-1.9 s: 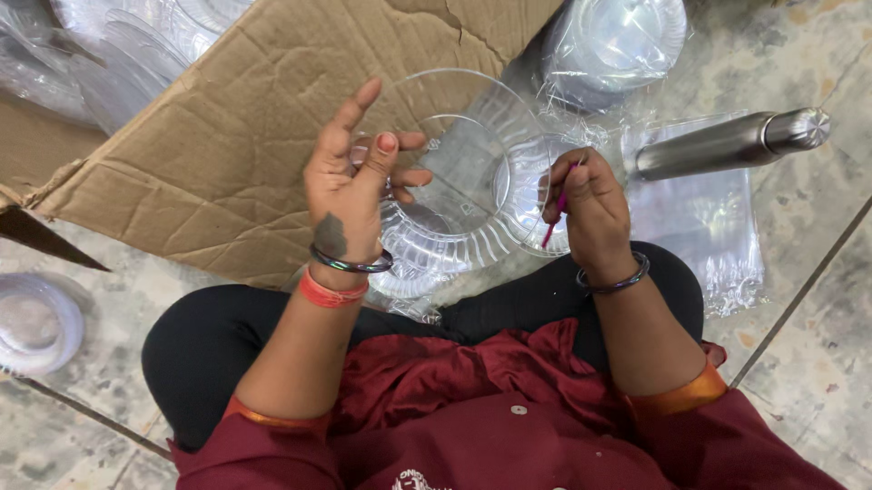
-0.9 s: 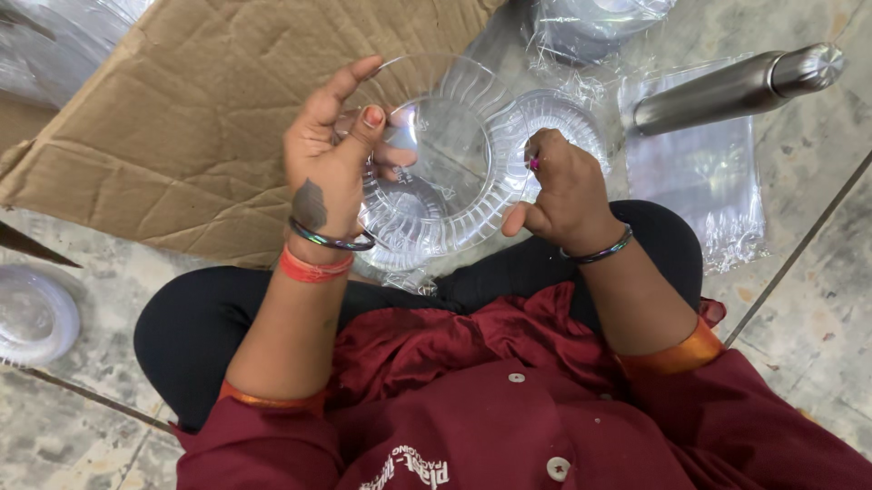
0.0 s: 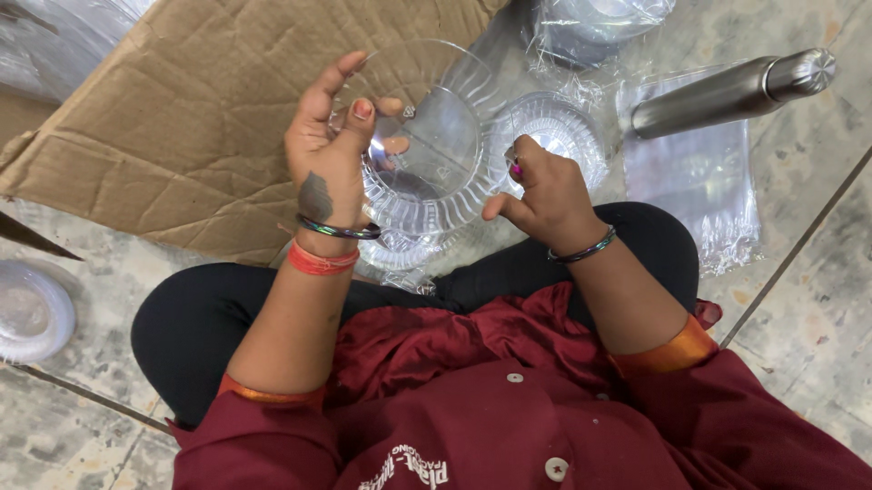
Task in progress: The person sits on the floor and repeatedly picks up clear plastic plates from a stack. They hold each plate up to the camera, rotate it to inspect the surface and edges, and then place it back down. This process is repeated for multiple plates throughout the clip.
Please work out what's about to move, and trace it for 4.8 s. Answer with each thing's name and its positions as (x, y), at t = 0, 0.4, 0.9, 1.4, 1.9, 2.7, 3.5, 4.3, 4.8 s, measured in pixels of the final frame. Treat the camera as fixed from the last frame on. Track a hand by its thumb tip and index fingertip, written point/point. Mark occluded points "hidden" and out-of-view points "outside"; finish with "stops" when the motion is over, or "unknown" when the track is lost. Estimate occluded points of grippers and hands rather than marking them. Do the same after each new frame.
clear fluted plastic plate: (424, 137) (434, 132) (447, 127) (551, 145) (542, 153) stops
clear fluted plastic plate: (406, 220) (406, 220) (406, 220) (408, 215) (465, 178) (465, 173) (471, 211) (473, 166) (463, 161)
small pink cutter knife: (516, 169) (527, 158) (534, 148) (627, 101) (535, 157) (547, 182) (560, 187) (576, 178) (576, 168)
left hand: (371, 98)/(358, 57) (375, 107)/(353, 68) (391, 103)/(374, 67) (434, 166)/(437, 157) (414, 137)/(415, 105) (439, 135)/(442, 103) (450, 168)/(464, 141) (417, 126)/(408, 91) (386, 102)/(385, 84)
right hand: (477, 217)/(516, 161) (477, 215)/(526, 139) (513, 139)/(512, 136) (593, 111)/(637, 85) (504, 146)/(502, 107) (513, 165)/(509, 124) (526, 165)/(513, 142) (531, 158)/(538, 135) (536, 152)/(545, 155)

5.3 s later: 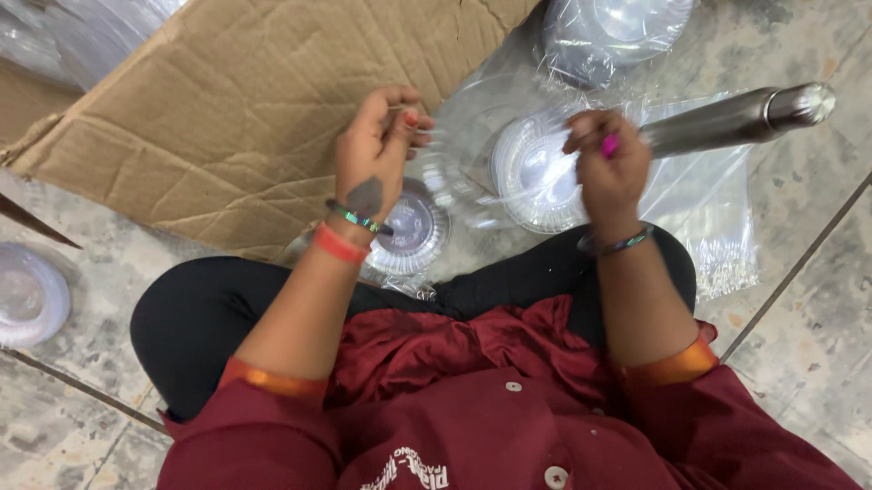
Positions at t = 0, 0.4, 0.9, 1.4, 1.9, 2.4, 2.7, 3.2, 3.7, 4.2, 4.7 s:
clear fluted plastic plate: (504, 144) (553, 164) (549, 169) (549, 169) (549, 169) (549, 169) (549, 169) (549, 169) (549, 169) (549, 169) hidden
clear fluted plastic plate: (405, 226) (405, 226) (418, 227) (485, 184) (479, 151) (486, 200) (492, 157) (489, 221) (480, 154) (530, 146) (555, 166)
small pink cutter knife: (609, 144) (622, 130) (527, 158) (557, 157) (572, 159) (572, 166) (587, 169) (600, 198) (593, 189) (648, 143) (632, 136)
left hand: (415, 117)/(417, 109) (423, 189)/(424, 161) (438, 160)/(435, 156) (435, 141)/(441, 107) (432, 125)/(418, 82) (458, 144)/(467, 113) (427, 121)/(419, 88) (481, 180)/(495, 146) (422, 118)/(418, 84) (430, 124)/(427, 106) (436, 207)/(441, 184)
right hand: (585, 120)/(579, 127) (606, 126)/(618, 123) (503, 164)/(528, 137) (522, 152)/(517, 109) (533, 145)/(534, 102) (530, 156)/(524, 120) (551, 147)/(560, 107) (553, 180)/(567, 175) (557, 175)/(539, 144) (614, 135)/(601, 130) (596, 131)/(613, 108)

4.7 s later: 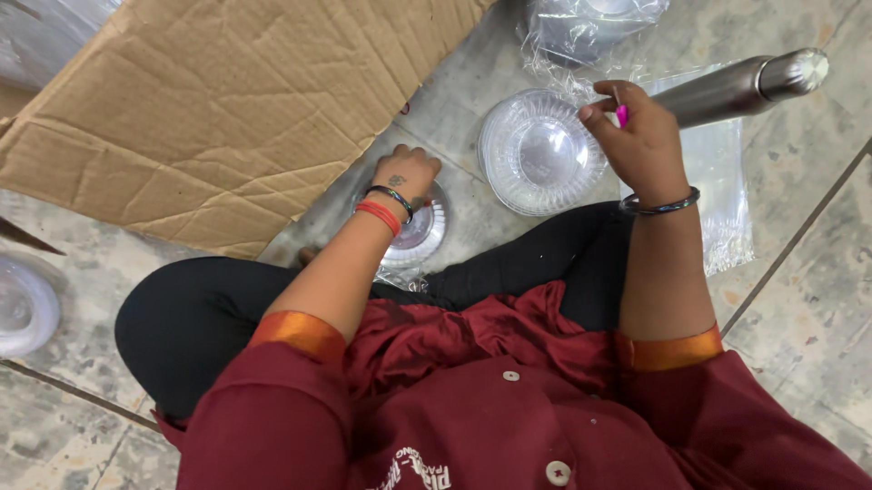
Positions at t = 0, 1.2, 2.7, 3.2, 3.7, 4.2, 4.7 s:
clear fluted plastic plate: (403, 222) (426, 216) (359, 149) (364, 168) (381, 186) (389, 181) (377, 162)
small pink cutter knife: (621, 114) (496, 188) (472, 168) (513, 152) (502, 185) stops
left hand: (426, 196)/(429, 172) (380, 167)/(407, 138) (324, 138)/(285, 90) (302, 142)/(266, 74) (323, 156)/(302, 96) (330, 150)/(310, 96) (315, 137)/(285, 83)
right hand: (584, 110)/(601, 85) (467, 191)/(458, 151) (438, 153)/(445, 98) (525, 158)/(499, 141) (486, 296)/(487, 183) (484, 287)/(501, 175) (471, 244)/(501, 176)

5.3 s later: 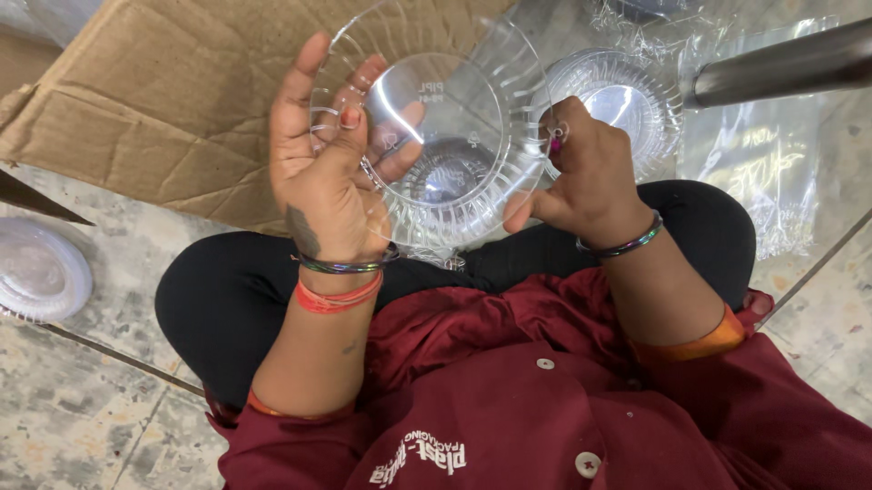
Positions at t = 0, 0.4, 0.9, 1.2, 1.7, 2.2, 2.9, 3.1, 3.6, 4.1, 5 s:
clear fluted plastic plate: (431, 122) (409, 103) (438, 109) (486, 213) (508, 106) (451, 156) (448, 159) (446, 152) (412, 150) (365, 123) (595, 113)
small pink cutter knife: (556, 142) (527, 156) (581, 145) (578, 154) (629, 127) (569, 139) (563, 157) (562, 157) hidden hidden (685, 75)
left hand: (353, 105)/(314, 37) (339, 115)/(278, 59) (368, 91)/(323, 44) (467, 169)/(471, 118) (451, 139)/(391, 62) (387, 115)/(371, 53) (381, 115)/(362, 49) (377, 113)/(357, 51) (354, 114)/(315, 60) (300, 116)/(262, 66) (442, 159)/(429, 125)
right hand: (500, 226)/(549, 125) (494, 164)/(525, 141) (511, 212)/(551, 112) (524, 159)/(520, 110) (602, 100)/(623, 42) (551, 264)/(550, 126) (526, 259)/(559, 136) (526, 243)/(554, 142) (490, 206)/(511, 150) (461, 222)/(504, 141) (664, 79)/(668, 81)

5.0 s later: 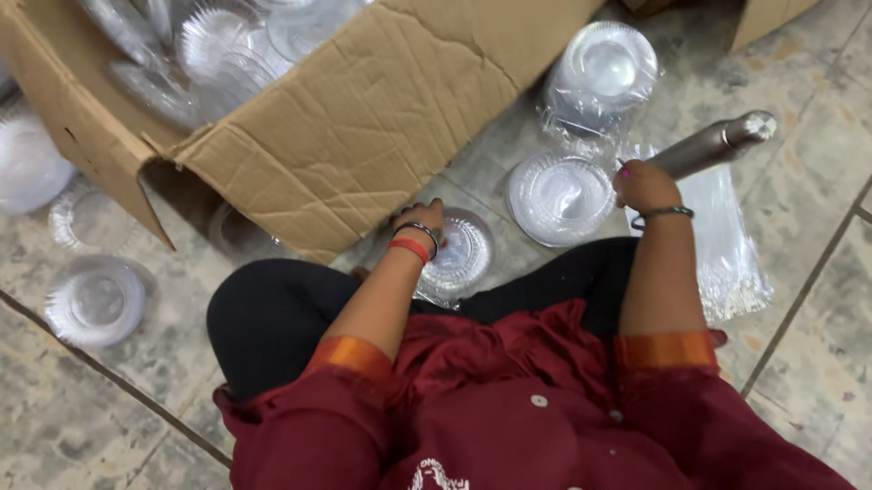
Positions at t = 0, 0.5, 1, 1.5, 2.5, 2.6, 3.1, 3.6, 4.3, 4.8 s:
clear fluted plastic plate: (450, 249) (450, 249) (450, 249) (450, 249) (458, 258) (461, 254) (484, 183) (482, 175) (499, 175) (493, 198)
small pink cutter knife: (624, 171) (571, 176) (514, 181) (518, 183) (514, 188) (514, 190) (552, 181) (566, 180) (584, 180) (556, 193)
left hand: (444, 231)/(435, 207) (448, 204)/(448, 206) (460, 253)/(451, 216) (445, 219)/(444, 223) (454, 233)/(449, 221) (451, 230)/(449, 224) (451, 185)/(440, 158) (446, 186)/(433, 155) (464, 194)/(444, 159) (445, 196)/(437, 172)
right hand: (609, 173)/(614, 177) (577, 152)/(610, 138) (497, 190)/(511, 168) (501, 193)/(512, 173) (498, 199)/(509, 179) (497, 199)/(507, 178) (524, 181)/(521, 147) (541, 171)/(539, 142) (554, 165)/(559, 140) (526, 184)/(520, 157)

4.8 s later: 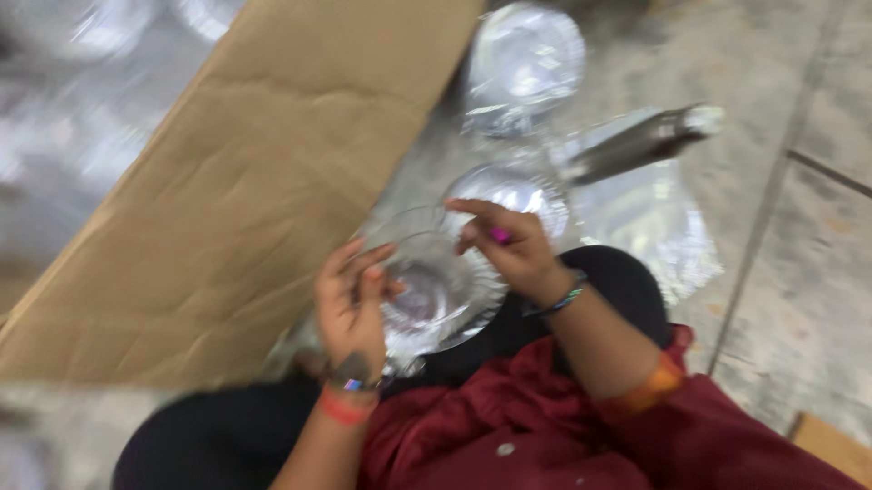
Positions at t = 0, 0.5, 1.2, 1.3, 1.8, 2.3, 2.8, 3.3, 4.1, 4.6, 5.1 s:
clear fluted plastic plate: (431, 278) (377, 259) (381, 259) (390, 269) (391, 266) (374, 250) (393, 284) (389, 278) (367, 302) (352, 291) (367, 272)
small pink cutter knife: (500, 235) (476, 240) (496, 241) (498, 241) (488, 248) (480, 275) (488, 249) (487, 255) (451, 257) (455, 252) (458, 247)
left hand: (374, 271)/(357, 241) (327, 264)/(285, 240) (318, 263)/(282, 224) (328, 265)/(294, 223) (327, 267)/(299, 235) (309, 265)/(271, 232) (335, 268)/(312, 227) (329, 267)/(305, 228) (325, 270)/(305, 233) (305, 271)/(281, 234) (321, 254)/(297, 218)
right hand: (465, 231)/(451, 202) (448, 243)/(445, 227) (503, 314)/(482, 241) (497, 334)/(486, 239) (488, 346)/(479, 229) (463, 313)/(473, 256) (500, 350)/(478, 247) (485, 334)/(480, 249) (462, 350)/(444, 255) (440, 320)/(445, 261) (440, 284)/(415, 215)

